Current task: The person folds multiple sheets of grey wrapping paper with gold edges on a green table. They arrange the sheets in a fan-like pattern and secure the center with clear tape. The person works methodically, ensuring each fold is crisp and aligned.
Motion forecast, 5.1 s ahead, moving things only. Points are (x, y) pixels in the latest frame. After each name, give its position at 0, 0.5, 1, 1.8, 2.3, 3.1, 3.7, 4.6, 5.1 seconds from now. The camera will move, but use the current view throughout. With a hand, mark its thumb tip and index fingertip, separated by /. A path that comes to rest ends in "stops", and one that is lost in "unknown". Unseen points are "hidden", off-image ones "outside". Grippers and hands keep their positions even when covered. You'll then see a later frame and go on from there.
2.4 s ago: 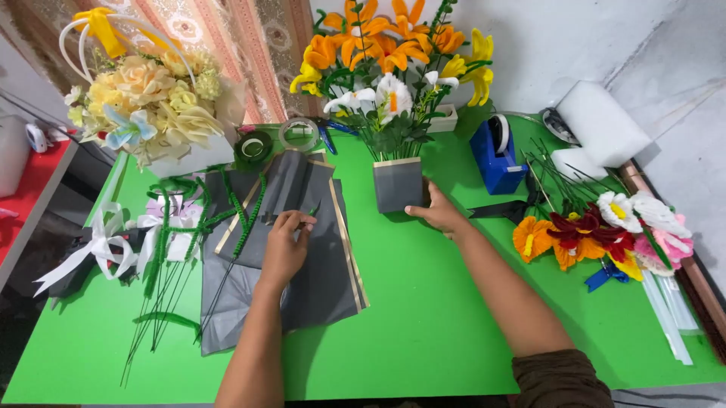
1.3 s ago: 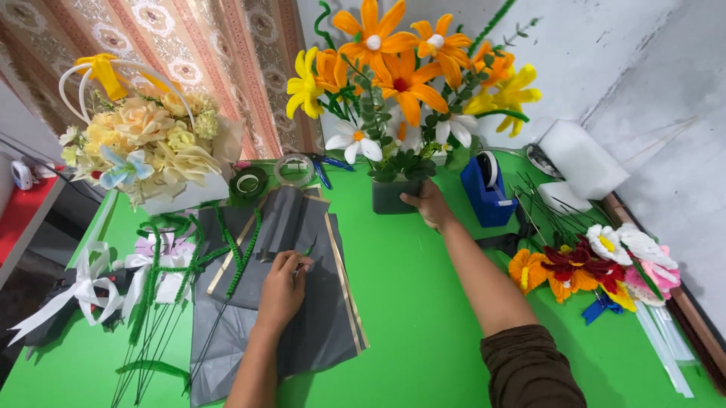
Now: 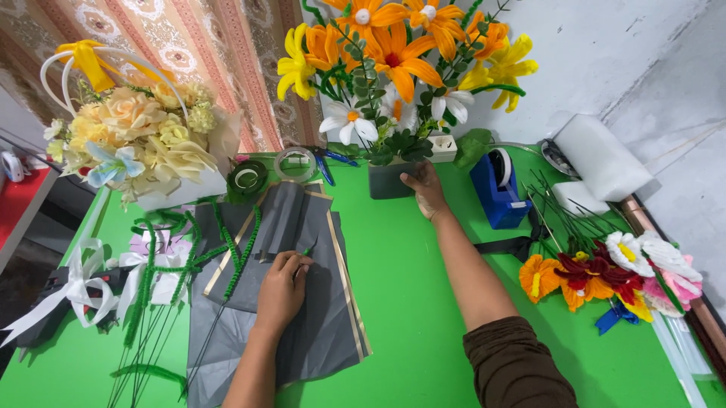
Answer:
large grey gold-edged paper sheet: (319, 317) (319, 317) (319, 317) (289, 317) (342, 321) (459, 311) (444, 322) stops
grey gold-edged paper sheet: hidden hidden hidden hidden (321, 316) (321, 316) (321, 316) (328, 277) (369, 283)
left hand: (304, 266)/(309, 265) (289, 263)/(284, 254) (204, 284)/(205, 277) (335, 304)/(331, 271) (313, 300)/(308, 271) (340, 327)/(332, 288) (318, 309)/(309, 276) (226, 278)/(250, 254) (259, 292)/(263, 268)
right hand: (400, 174)/(411, 161) (408, 206)/(429, 181) (397, 280)/(396, 259) (346, 326)/(345, 300) (421, 314)/(410, 290) (556, 363)/(554, 343) (367, 404)/(343, 339) (387, 293)/(378, 290) (458, 289)/(460, 299)

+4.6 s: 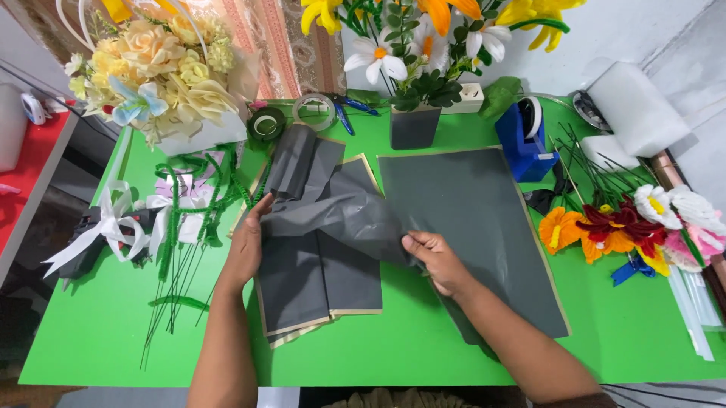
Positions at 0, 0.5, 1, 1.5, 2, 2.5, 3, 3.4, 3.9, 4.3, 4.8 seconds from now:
large grey gold-edged paper sheet: (474, 232) (474, 232) (474, 232) (474, 232) (474, 232) (474, 232) (474, 232) (474, 232) (474, 232) (494, 350) (508, 364)
grey gold-edged paper sheet: (346, 221) (385, 231) (531, 218) (513, 272) (423, 271) (423, 247) (415, 245) (435, 253) (447, 246) (460, 253) (489, 258)
left hand: (250, 216)/(271, 196) (279, 235)/(282, 212) (277, 248)/(286, 210) (298, 229)/(307, 204) (374, 245)/(347, 221) (377, 231)/(345, 183) (366, 244)/(365, 215) (395, 262)/(389, 220) (394, 267)/(383, 217) (402, 276)/(391, 222) (399, 263)/(394, 228)
right hand: (403, 239)/(395, 236) (472, 240)/(474, 248) (701, 203)/(702, 213) (685, 382)/(615, 348) (514, 350)/(472, 345) (478, 331)/(474, 285) (462, 323)/(469, 273) (476, 313)/(491, 269) (500, 303)/(522, 268) (527, 288)/(532, 261) (577, 289)/(593, 262)

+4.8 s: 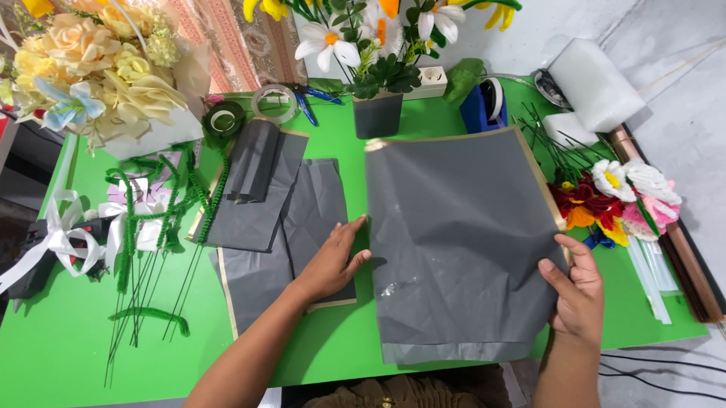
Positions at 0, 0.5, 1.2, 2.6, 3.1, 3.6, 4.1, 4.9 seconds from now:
large grey gold-edged paper sheet: (448, 351) (435, 360) (387, 358) (317, 234) (316, 223) (317, 231) (319, 231) (325, 246)
grey gold-edged paper sheet: (459, 240) (423, 243) (395, 251) (398, 231) (398, 231) (400, 223) stops
left hand: (369, 253)/(363, 218) (338, 224)/(363, 226) (336, 222)/(313, 203) (303, 217)/(278, 194) (301, 233)/(292, 201) (301, 223)/(290, 200) (301, 222)/(290, 199) (308, 247)/(320, 235)
right hand: (542, 264)/(556, 237) (510, 261)/(520, 231) (466, 272)/(464, 253) (468, 262)/(469, 234) (464, 264)/(466, 237) (461, 260)/(467, 230) (361, 306)/(346, 269) (364, 303)/(346, 278)

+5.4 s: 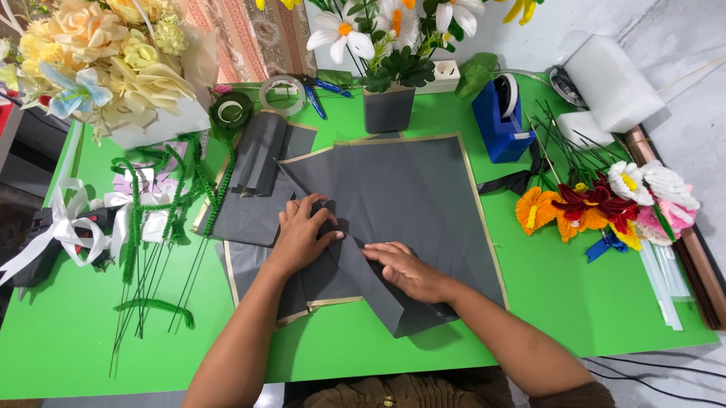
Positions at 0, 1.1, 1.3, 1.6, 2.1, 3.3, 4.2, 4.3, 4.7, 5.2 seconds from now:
large grey gold-edged paper sheet: (346, 244) (326, 197) (325, 196) (326, 196) (326, 200) (326, 202) (326, 204) (326, 204) (328, 211) (328, 210)
grey gold-edged paper sheet: (411, 222) (411, 222) (411, 222) (411, 222) (411, 222) (411, 219) (409, 223) (406, 223) (391, 214) (389, 209)
left hand: (339, 234)/(333, 226) (381, 290)/(369, 228) (381, 291)/(366, 230) (380, 290)/(365, 252) (382, 288)/(365, 250) (381, 287)/(366, 250) (380, 289)/(367, 249) (379, 288)/(369, 252) (381, 289)/(380, 269) (381, 287)/(387, 265)
right hand: (384, 270)/(362, 263) (377, 283)/(367, 264) (380, 284)/(369, 263) (417, 279)/(409, 251) (460, 294)/(491, 256) (470, 289)/(504, 253) (473, 289)/(487, 251) (460, 289)/(467, 252) (403, 278)/(404, 251) (395, 255)/(391, 229)

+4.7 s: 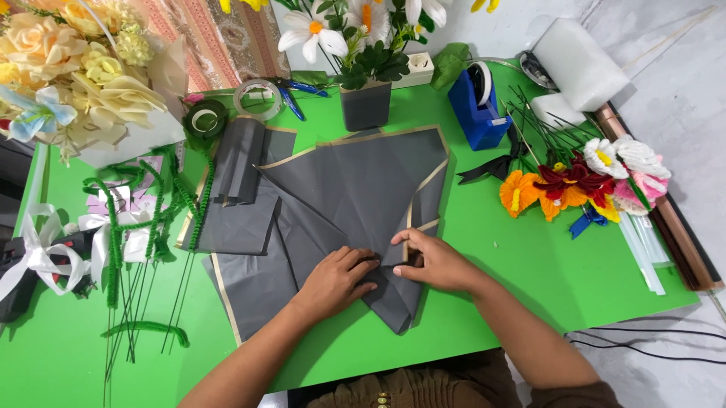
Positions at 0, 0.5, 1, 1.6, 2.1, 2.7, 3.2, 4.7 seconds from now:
large grey gold-edged paper sheet: (316, 213) (315, 210) (319, 207) (322, 212) (323, 211) (320, 213) (313, 211) (326, 199)
grey gold-edged paper sheet: (380, 210) (378, 206) (381, 205) (396, 211) (392, 212) (393, 214) (382, 207) (388, 202)
left hand: (376, 285)/(374, 265) (377, 283)/(381, 261) (375, 284)/(380, 262) (376, 294)/(385, 275) (375, 295)/(389, 274) (376, 294)/(389, 270) (374, 283)/(382, 261) (388, 292)/(396, 265)
right hand: (398, 272)/(396, 245) (387, 250)/(380, 225) (391, 242)/(382, 222) (402, 252)/(399, 225) (404, 212)/(403, 189) (410, 211)/(410, 188) (407, 230)/(402, 207) (394, 274)/(387, 242)

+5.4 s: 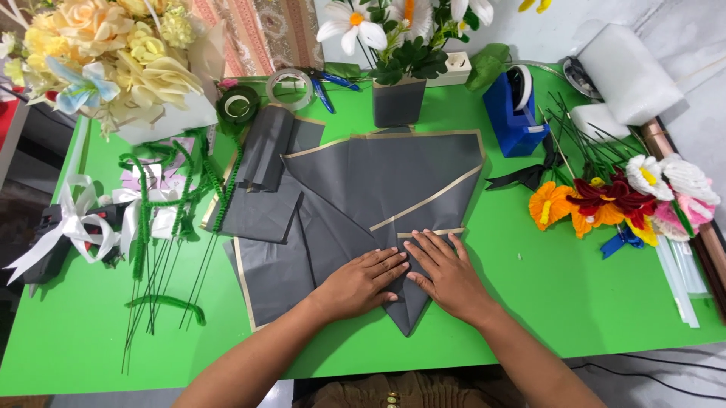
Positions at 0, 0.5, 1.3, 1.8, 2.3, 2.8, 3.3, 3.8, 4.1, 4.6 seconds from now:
small grey gold-edged paper sheet: (260, 211) (260, 211) (260, 211) (258, 187) (315, 209) (350, 216) (350, 216) (342, 225) (340, 224) (334, 213)
rolled grey wrapping paper: (264, 148) (264, 148) (264, 148) (259, 157) (293, 185) stops
left hand: (397, 298)/(406, 265) (394, 292)/(399, 267) (277, 250)/(279, 212) (217, 209)/(223, 192) (374, 267)/(390, 255) (420, 271)/(412, 249) (340, 269)/(366, 257) (359, 284)/(375, 275) (372, 279)/(377, 275) (384, 256)/(386, 241)
right hand: (409, 275)/(405, 244) (407, 276)/(403, 249) (411, 274)/(400, 253) (411, 275)/(400, 254) (410, 275)/(401, 253) (414, 278)/(414, 234) (410, 277)/(408, 246) (413, 275)/(401, 246) (415, 288)/(398, 256) (408, 283)/(408, 239)

